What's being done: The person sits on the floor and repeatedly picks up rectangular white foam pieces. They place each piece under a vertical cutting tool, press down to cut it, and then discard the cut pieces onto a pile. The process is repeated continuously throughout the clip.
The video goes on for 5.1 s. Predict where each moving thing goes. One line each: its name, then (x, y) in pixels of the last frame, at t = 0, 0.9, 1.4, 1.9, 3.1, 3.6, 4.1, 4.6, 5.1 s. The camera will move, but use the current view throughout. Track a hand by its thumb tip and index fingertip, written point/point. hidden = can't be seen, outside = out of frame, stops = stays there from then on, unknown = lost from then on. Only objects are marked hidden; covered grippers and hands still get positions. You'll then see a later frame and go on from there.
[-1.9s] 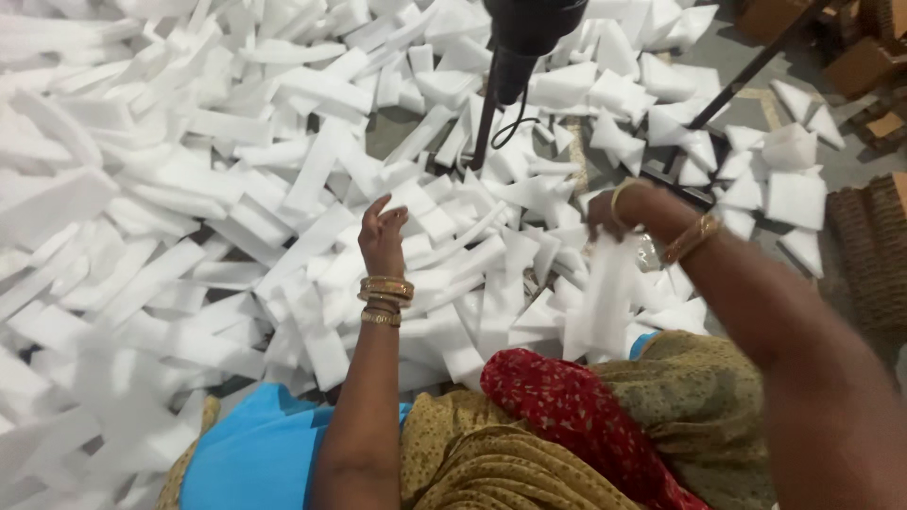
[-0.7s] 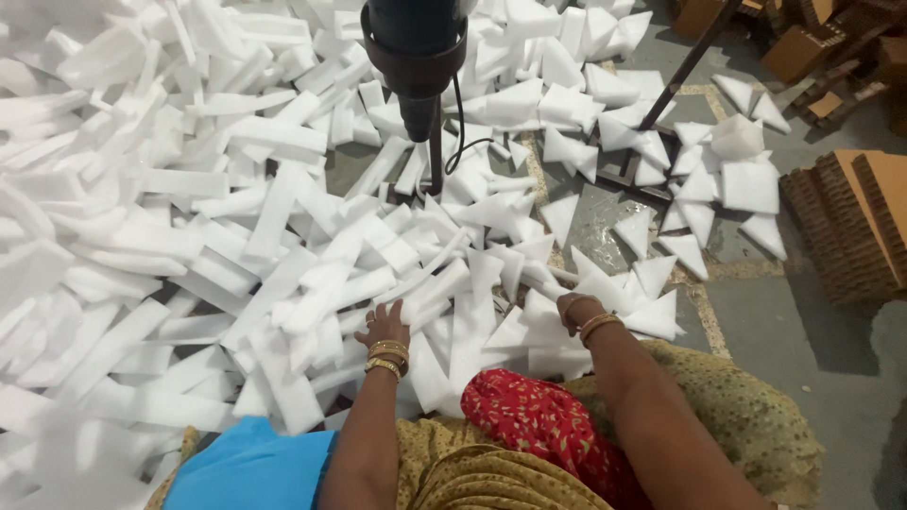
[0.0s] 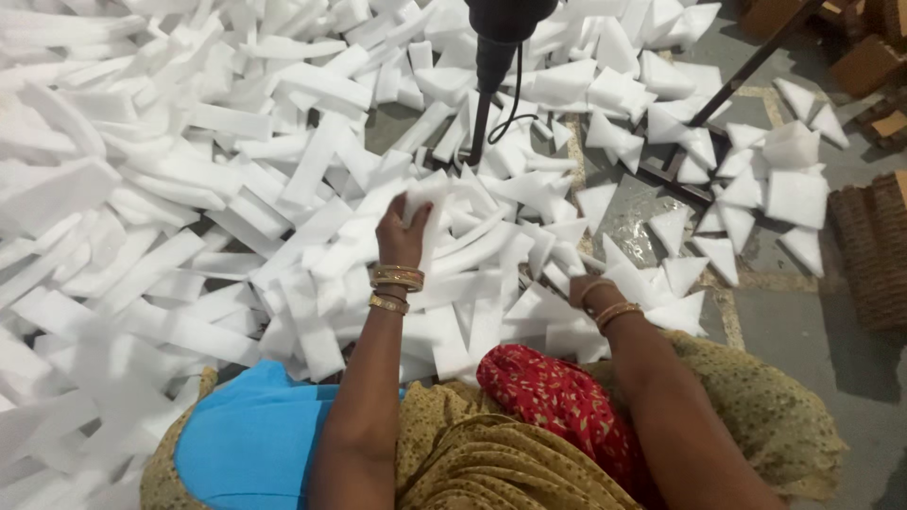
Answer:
long white foam strip: (422, 220) (429, 271) (418, 285) (419, 288) (454, 267) (452, 274) (456, 279) (467, 272) (492, 168)
white foam triangle: hidden hidden (477, 311) (474, 273) (493, 225) (481, 236) (480, 239) (492, 230) (518, 141)
left hand: (429, 203)/(413, 191) (407, 215)/(406, 214) (402, 229)/(397, 226) (400, 232)/(400, 219) (418, 185)/(428, 175) (428, 188)/(436, 167) (426, 195)/(441, 177) (432, 184)/(455, 168) (458, 71)/(481, 75)
right hand: (575, 296)/(577, 290) (556, 225)/(552, 222) (473, 290)/(471, 263) (479, 266)/(487, 256) (515, 229)/(507, 219) (497, 237)/(481, 198) (496, 236)/(479, 202) (500, 223)/(486, 186) (522, 118)/(514, 91)

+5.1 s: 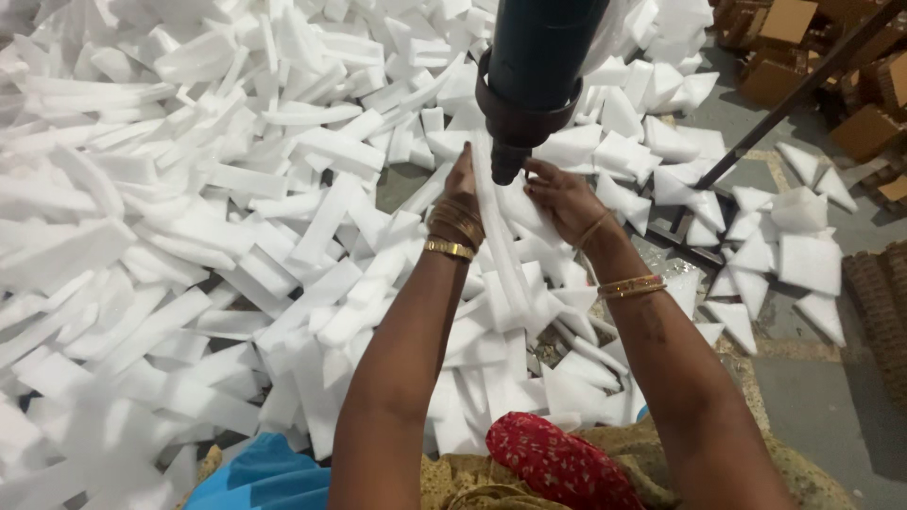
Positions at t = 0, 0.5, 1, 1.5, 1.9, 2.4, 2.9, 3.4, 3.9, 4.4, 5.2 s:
long white foam strip: (499, 234) (502, 319) (480, 361) (466, 362) (451, 308) (440, 304) (444, 307) (476, 309) (463, 308) (474, 318) (473, 325)
white foam triangle: (524, 210) (526, 273) (504, 317) (465, 329) (472, 339) (477, 334) (474, 339) (510, 340) (488, 341) (501, 348) (502, 353)
white foam triangle: hidden hidden hidden hidden hidden hidden (555, 316) (525, 279) (503, 264) (507, 288) (510, 296)
left hand: (466, 143)/(489, 145) (468, 219)/(486, 208) (445, 263)/(453, 241) (406, 269)/(432, 258) (447, 274)/(472, 273) (436, 280)/(443, 255) (443, 273)/(440, 256) (478, 277)/(472, 251) (461, 270)/(444, 241) (475, 278)/(468, 246) (476, 283)/(468, 253)
right hand: (528, 189)/(521, 162) (533, 263)/(520, 229) (512, 308)/(497, 269) (491, 337)/(468, 301) (494, 337)/(479, 344) (544, 381)/(540, 347) (574, 289)/(578, 282) (560, 263)/(568, 242) (512, 284)/(514, 252) (519, 286)/(513, 257) (521, 290)/(515, 265)

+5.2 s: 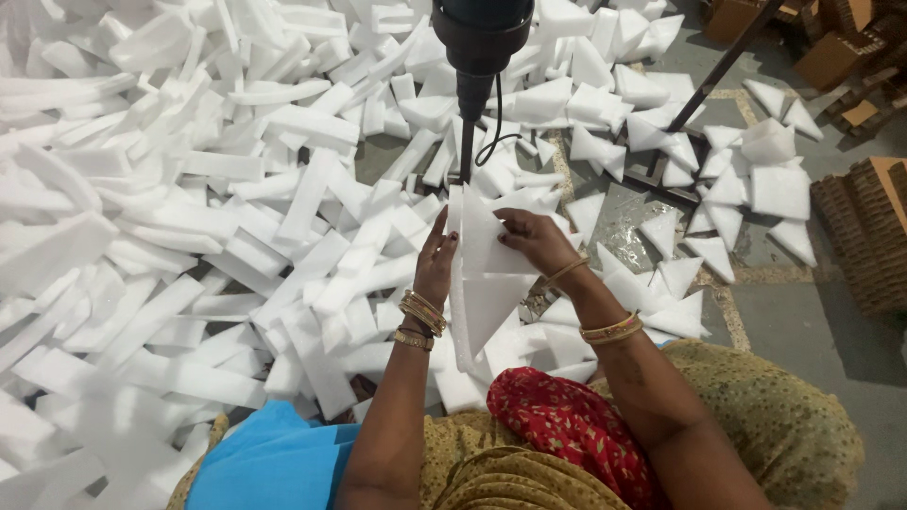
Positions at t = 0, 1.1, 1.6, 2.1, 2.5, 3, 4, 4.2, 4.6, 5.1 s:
long white foam strip: (458, 279) (454, 279) (461, 272) (467, 204) (470, 252) (468, 281) (464, 297) (474, 302) (483, 205) (501, 255)
white foam triangle: (489, 303) (484, 305) (495, 299) (508, 216) (513, 280) (505, 303) (490, 326) (467, 310) (461, 246) (490, 277)
white foam triangle: (489, 244) (485, 246) (490, 236) (501, 153) (501, 205) (493, 241) (452, 243) (436, 240) (502, 194) hidden
left hand: (457, 238)/(446, 211) (447, 233)/(445, 209) (457, 224)/(453, 201) (441, 119)/(461, 119) (445, 192)/(452, 162) (446, 230)/(445, 197) (451, 248)/(499, 227) (461, 260)/(512, 244) (410, 232)/(414, 215) (484, 257)/(465, 206)
right hand: (499, 237)/(492, 214) (494, 246)/(486, 209) (501, 234)/(489, 201) (504, 135)/(490, 109) (513, 203)/(496, 161) (505, 234)/(487, 191) (531, 210)/(504, 184) (524, 223)/(496, 193) (549, 177)/(547, 157) (507, 208)/(498, 190)

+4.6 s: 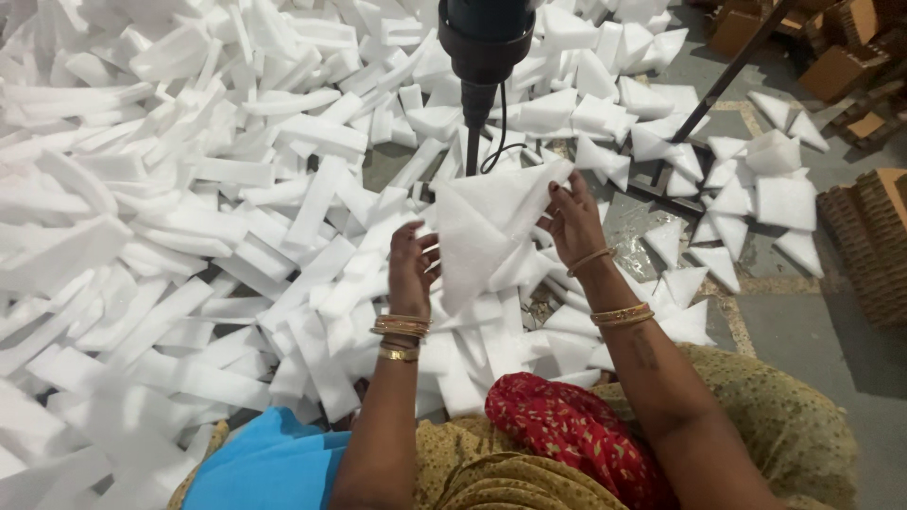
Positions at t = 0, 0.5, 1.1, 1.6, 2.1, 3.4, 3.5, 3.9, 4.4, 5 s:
long white foam strip: (489, 213) (507, 261) (509, 269) (505, 244) (460, 171) (502, 266) (501, 267) (501, 269) (494, 260) (479, 221)
white foam triangle: (468, 252) (496, 282) (495, 290) (489, 268) (448, 189) (494, 283) (493, 284) (493, 285) (489, 275) (476, 231)
left hand: (418, 238)/(421, 222) (489, 263)/(471, 213) (491, 263)/(479, 221) (487, 244)/(475, 198) (448, 152)/(436, 102) (491, 255)/(479, 204) (491, 255)/(479, 204) (490, 258)/(480, 204) (484, 256)/(475, 199) (480, 255)/(467, 193)
right hand: (554, 185)/(552, 165) (512, 215)/(504, 198) (509, 220)/(495, 215) (505, 196)/(487, 194) (481, 105)/(468, 105) (504, 213)/(484, 186) (504, 214)/(485, 186) (504, 217)/(486, 186) (498, 221)/(489, 181) (484, 252)/(486, 186)

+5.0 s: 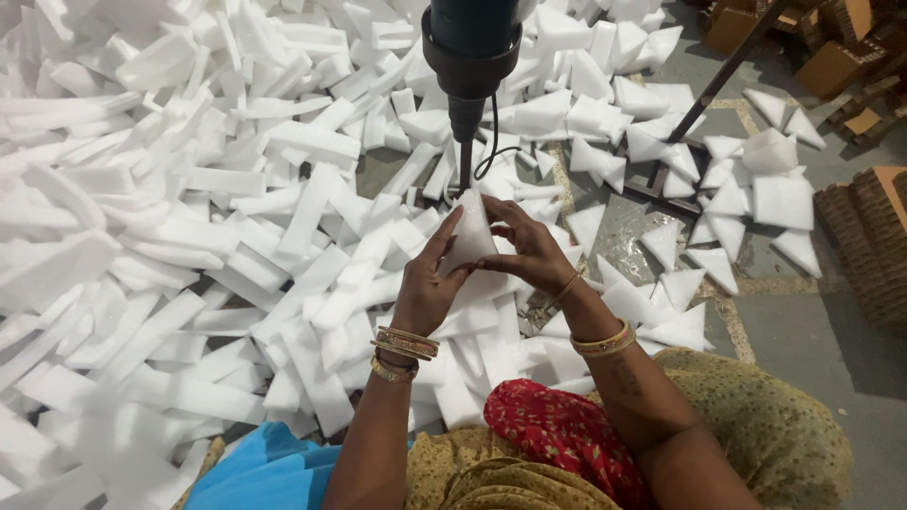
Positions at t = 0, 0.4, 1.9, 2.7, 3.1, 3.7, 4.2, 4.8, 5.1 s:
long white foam strip: (471, 234) (460, 227) (493, 250) (443, 175) (493, 252) (495, 273) (500, 285) (487, 292) (486, 295)
white foam triangle: hidden hidden (482, 268) (433, 192) (488, 266) (492, 288) (496, 300) (479, 306) (477, 305)
left hand: (473, 268)/(457, 206) (428, 246)/(415, 200) (479, 257)/(466, 210) (433, 170)/(413, 118) (482, 251)/(467, 202) (487, 279)/(479, 224) (496, 288)/(492, 236) (481, 290)/(478, 241) (483, 296)/(473, 239)
right hand: (477, 264)/(478, 197) (472, 262)/(464, 222) (500, 208)/(486, 194) (465, 128)/(453, 122) (494, 202)/(477, 178) (503, 223)/(484, 195) (520, 219)/(493, 193) (500, 236)/(483, 220) (498, 236)/(483, 229)

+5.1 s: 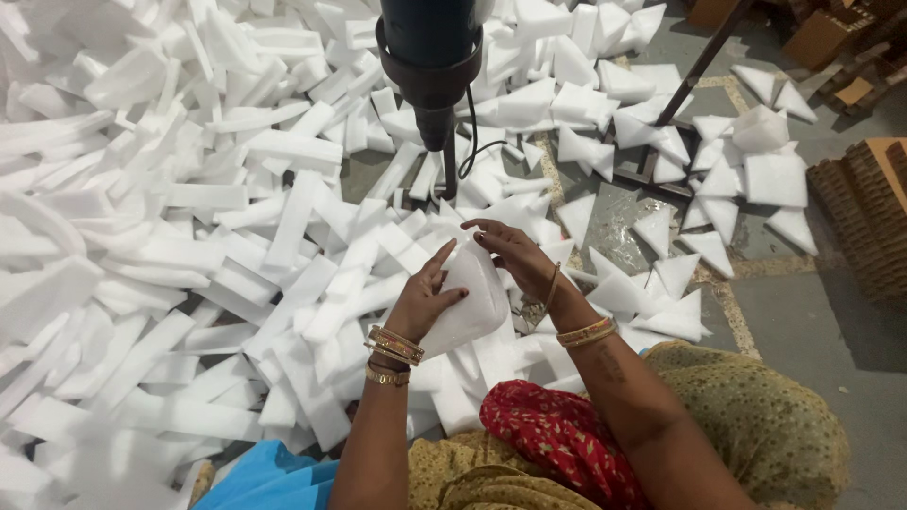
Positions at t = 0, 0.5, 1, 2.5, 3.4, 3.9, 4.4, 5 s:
long white foam strip: (471, 295) (449, 249) (415, 169) (426, 252) (441, 248) (548, 284) hidden hidden
white foam triangle: (462, 306) (444, 260) (417, 185) (426, 264) (439, 260) hidden hidden hidden
left hand: (467, 297)/(454, 239) (451, 259)/(406, 212) (404, 165)/(365, 142) (421, 260)/(373, 231) (420, 248)/(396, 212) (441, 280)/(430, 251) (437, 328)/(426, 301) (406, 355)/(404, 327)
right hand: (479, 235)/(464, 227) (485, 221)/(463, 211) (458, 141)/(440, 129) (467, 222)/(454, 218) (492, 202)/(454, 198) (535, 268)/(513, 234) (589, 92)/(619, 51) (594, 293)/(618, 260)

